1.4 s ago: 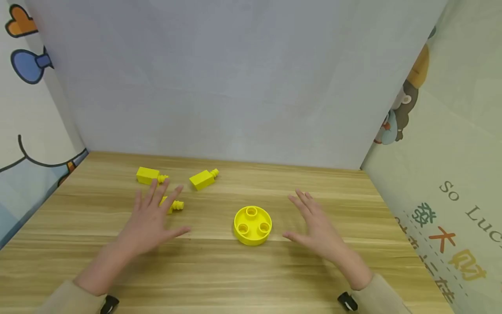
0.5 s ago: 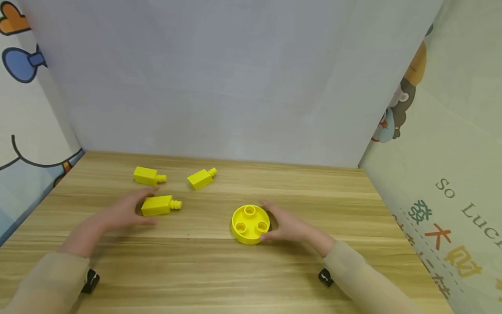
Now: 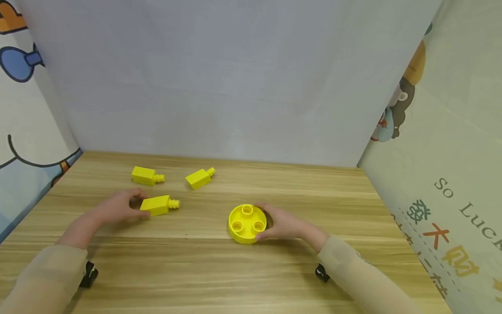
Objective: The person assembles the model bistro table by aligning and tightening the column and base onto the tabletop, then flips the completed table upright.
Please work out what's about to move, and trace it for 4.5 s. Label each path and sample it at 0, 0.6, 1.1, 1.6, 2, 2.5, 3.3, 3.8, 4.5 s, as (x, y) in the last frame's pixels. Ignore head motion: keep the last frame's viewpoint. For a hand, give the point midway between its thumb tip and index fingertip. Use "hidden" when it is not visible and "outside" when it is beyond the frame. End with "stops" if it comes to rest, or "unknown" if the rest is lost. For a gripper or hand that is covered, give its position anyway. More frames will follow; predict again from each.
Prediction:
yellow threaded table leg: (158, 205) (163, 203) (175, 193) (203, 186) (225, 195) (233, 211) (233, 221) (234, 220) (229, 216)
left hand: (154, 205) (159, 197) (173, 186) (201, 180) (226, 188) (235, 203) (237, 216) (235, 213) (229, 205)

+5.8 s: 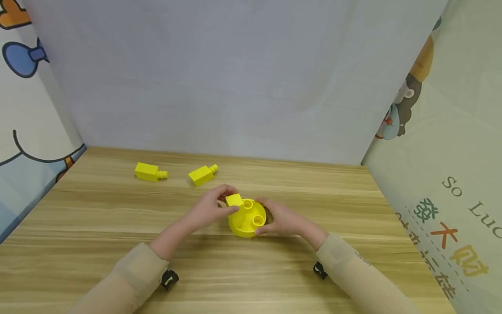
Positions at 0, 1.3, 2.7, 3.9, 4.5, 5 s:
yellow threaded table leg: (236, 208) (239, 207) (246, 217) (241, 222) stops
left hand: (237, 198) (239, 200) (251, 212) (241, 215) stops

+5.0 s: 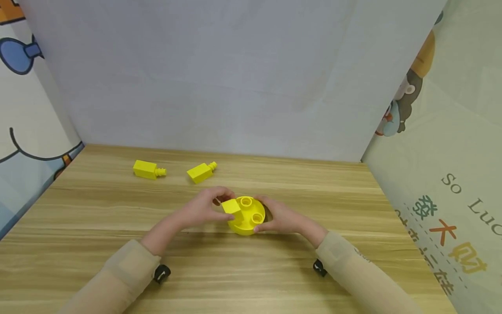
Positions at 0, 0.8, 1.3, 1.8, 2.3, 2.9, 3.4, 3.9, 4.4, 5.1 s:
round yellow tabletop: hidden (246, 215) (246, 215) (244, 215) (245, 215) (248, 209) (247, 204) stops
yellow threaded table leg: (232, 211) (233, 211) (233, 211) (232, 211) (240, 214) (250, 213) (257, 206) (261, 200) (261, 200) (261, 195)
yellow threaded table leg: (201, 172) (201, 172) (201, 172) (201, 172) (198, 173) (200, 168) (203, 172) (217, 183) (226, 188) (233, 190)
left hand: (233, 206) (213, 182) (199, 171) (195, 175) (192, 171) (193, 168) (197, 170) (212, 181) (224, 182) (236, 182)

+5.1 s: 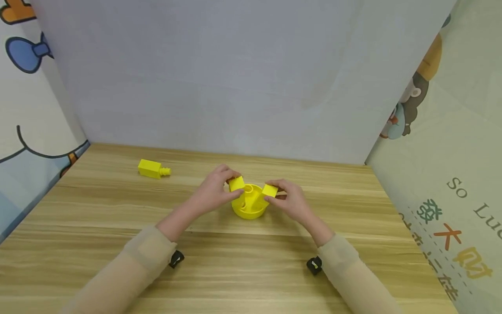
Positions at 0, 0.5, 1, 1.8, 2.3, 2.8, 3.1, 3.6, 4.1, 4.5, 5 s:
yellow threaded table leg: (238, 191) (243, 193) (245, 199) (249, 195) (246, 199) (242, 201) (241, 200) (241, 200) (238, 198) stops
left hand: (240, 183) (247, 184) (248, 193) (252, 192) (249, 195) (243, 196) (244, 193) (242, 196) (238, 193) stops

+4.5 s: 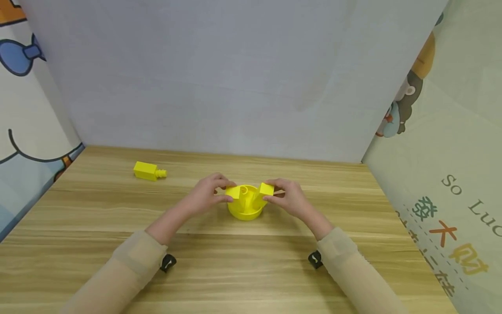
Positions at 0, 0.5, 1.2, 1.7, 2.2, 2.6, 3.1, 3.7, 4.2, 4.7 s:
yellow threaded table leg: (234, 198) (234, 196) (237, 195) (239, 195) (240, 193) (242, 195) (245, 199) (246, 198) (243, 202) (237, 201)
left hand: (234, 191) (235, 190) (236, 189) (239, 185) (242, 186) (242, 188) (244, 192) (249, 193) (246, 197) (242, 195)

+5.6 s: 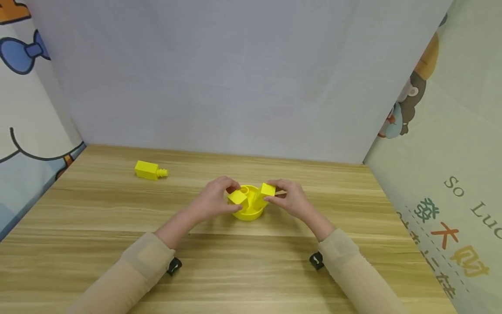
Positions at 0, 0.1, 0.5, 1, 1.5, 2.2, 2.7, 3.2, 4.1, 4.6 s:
round yellow tabletop: (248, 203) (248, 203) (247, 203) (247, 203) (247, 204) (255, 204) (260, 204) (260, 204) (249, 204) (245, 204)
yellow threaded table leg: (264, 196) (263, 196) (266, 192) (266, 192) (270, 190) (272, 184) (272, 184) (272, 183) (253, 181) (241, 176)
yellow threaded table leg: (238, 201) (238, 201) (238, 200) (238, 200) (240, 200) (259, 207) (268, 206) (270, 206) (265, 201) (259, 197)
yellow threaded table leg: (150, 170) (150, 170) (150, 170) (150, 170) (151, 171) (158, 171) (160, 170) (183, 163) (237, 187) (238, 193)
left hand: (239, 196) (239, 196) (210, 175) (158, 157) (148, 164) (156, 163) (158, 160) (184, 156) (237, 179) (239, 187)
right hand: (261, 189) (261, 189) (259, 188) (235, 195) (236, 198) (254, 202) (266, 203) (265, 202) (262, 195) (256, 190)

